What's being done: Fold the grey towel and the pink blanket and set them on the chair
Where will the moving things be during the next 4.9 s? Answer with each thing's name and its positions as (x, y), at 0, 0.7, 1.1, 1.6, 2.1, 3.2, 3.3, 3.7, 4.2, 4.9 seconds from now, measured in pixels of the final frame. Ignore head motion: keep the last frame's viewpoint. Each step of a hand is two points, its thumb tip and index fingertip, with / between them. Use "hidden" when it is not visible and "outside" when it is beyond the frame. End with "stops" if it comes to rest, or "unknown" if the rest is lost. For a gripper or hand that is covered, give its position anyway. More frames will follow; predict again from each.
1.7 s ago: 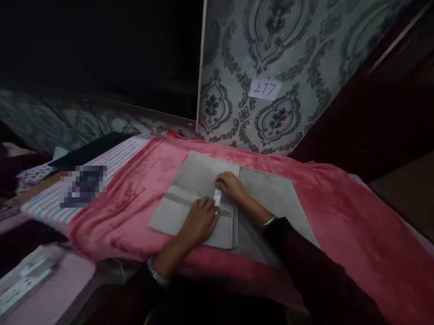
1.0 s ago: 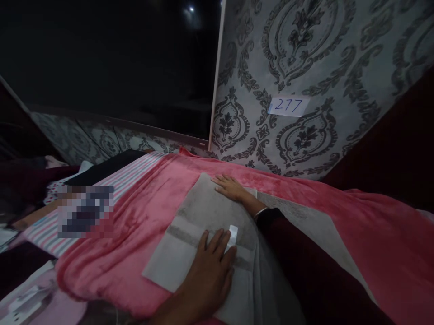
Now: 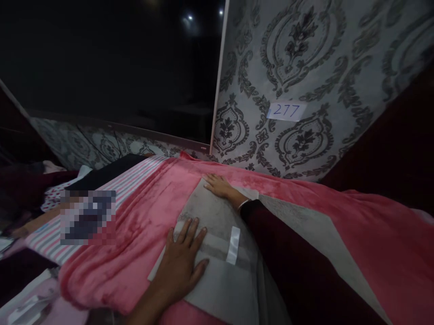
grey towel: (250, 253) (250, 253) (250, 253) (233, 241) (220, 233) (222, 226) (221, 228) (222, 228) (219, 233) (218, 234)
left hand: (201, 257)/(207, 230) (205, 247)/(206, 222) (261, 259)/(264, 235) (258, 248)/(259, 229) unknown
right hand: (204, 185)/(203, 176) (352, 254)/(351, 238) (357, 273)/(348, 256) unknown

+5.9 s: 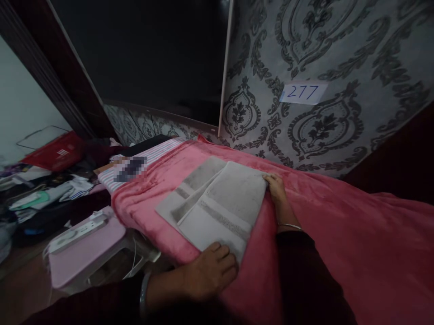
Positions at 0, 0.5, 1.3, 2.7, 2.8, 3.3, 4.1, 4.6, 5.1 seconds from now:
left hand: (234, 275)/(232, 274) (228, 267)/(233, 261) (215, 245)/(223, 239) (201, 212)/(197, 216) (200, 213)/(195, 214) (208, 200)/(206, 203) (233, 186)/(235, 179) (231, 163)/(229, 163) (241, 174)/(241, 163)
right hand: (263, 174)/(266, 179) (260, 174)/(262, 177) (262, 175)/(262, 176) (263, 174)/(260, 171) (262, 175)/(259, 172) (245, 175)/(241, 169) (247, 178)/(243, 167) (248, 177)/(247, 166) (247, 178)/(249, 170)

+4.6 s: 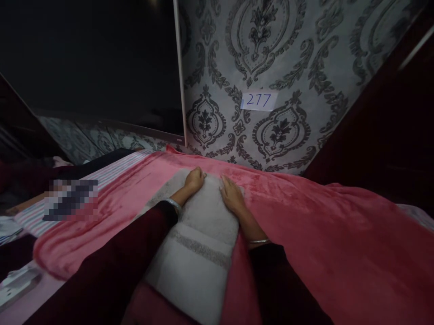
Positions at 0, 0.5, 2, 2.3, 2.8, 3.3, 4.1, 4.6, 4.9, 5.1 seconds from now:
grey towel: (197, 233) (187, 227) (187, 227) (187, 227) (181, 224) (190, 242) (194, 271) (202, 285) (195, 304) (202, 291)
left hand: (204, 175)/(202, 176) (214, 186)/(214, 174) (180, 245)/(193, 223) (166, 266)/(183, 241) (155, 269)/(179, 253) (172, 291)/(185, 284) outside (204, 201)/(201, 199) unknown
right hand: (222, 188)/(221, 177) (222, 189)/(222, 180) (227, 262)/(234, 236) (225, 275)/(243, 248) (208, 273)/(218, 251) (244, 289)/(242, 263) outside/(230, 317) outside/(243, 313) outside outside

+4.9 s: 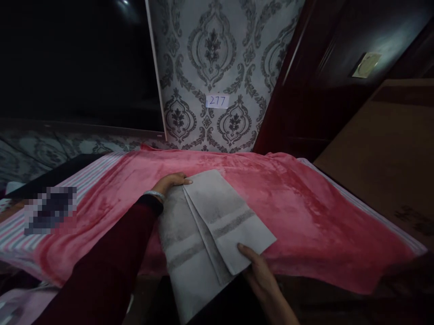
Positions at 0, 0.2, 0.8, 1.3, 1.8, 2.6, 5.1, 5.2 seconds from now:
grey towel: (207, 230) (208, 229) (218, 190) (210, 192) (210, 212) (217, 197) (214, 191) (213, 192)
right hand: (240, 243)/(238, 233) (240, 242)/(238, 230) (256, 168)/(257, 162) (244, 148)/(243, 143) unknown

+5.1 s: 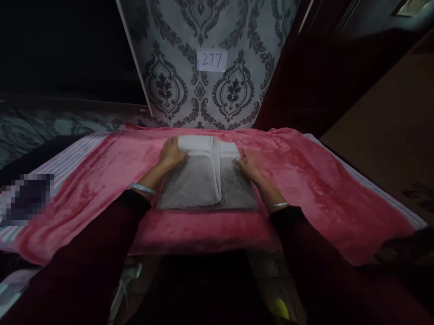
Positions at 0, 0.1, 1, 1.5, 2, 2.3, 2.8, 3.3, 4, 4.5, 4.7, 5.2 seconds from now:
left hand: (189, 155)/(183, 142) (199, 171)/(197, 155) (206, 207)/(215, 193) (213, 208)/(221, 193) (225, 217)/(229, 199) (216, 218)/(226, 205) (169, 192)/(168, 181) (169, 196)/(166, 183) (165, 212)/(172, 192) (164, 213)/(171, 199) (164, 212)/(170, 201) (162, 207)/(166, 196)
right hand: (234, 160)/(235, 151) (228, 173)/(229, 163) (244, 208)/(238, 191) (249, 208)/(238, 196) (249, 208)/(241, 196) (249, 208)/(244, 195) (248, 196)/(250, 183) (250, 198)/(251, 186) (223, 205)/(210, 198) (222, 207)/(211, 199) (222, 207)/(211, 200) (217, 208)/(207, 194)

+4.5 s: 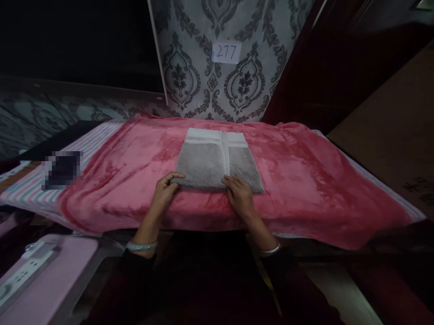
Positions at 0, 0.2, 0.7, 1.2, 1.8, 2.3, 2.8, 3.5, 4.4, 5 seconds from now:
left hand: (178, 187)/(184, 177) (178, 187)/(183, 178) (177, 181)/(180, 174) (167, 191)/(170, 183) (222, 156)/(226, 150) (222, 149)/(225, 145) (219, 139)/(219, 139) (219, 139)/(218, 140) (223, 136)/(222, 136) (224, 138)/(222, 137)
right hand: (229, 188)/(219, 181) (229, 188)/(219, 182) (224, 189)/(216, 176) (226, 194)/(212, 188) (227, 202)/(214, 190) (227, 200)/(215, 189) (227, 200)/(215, 190) (227, 198)/(215, 189) (246, 199)/(244, 184) (252, 196)/(250, 183)

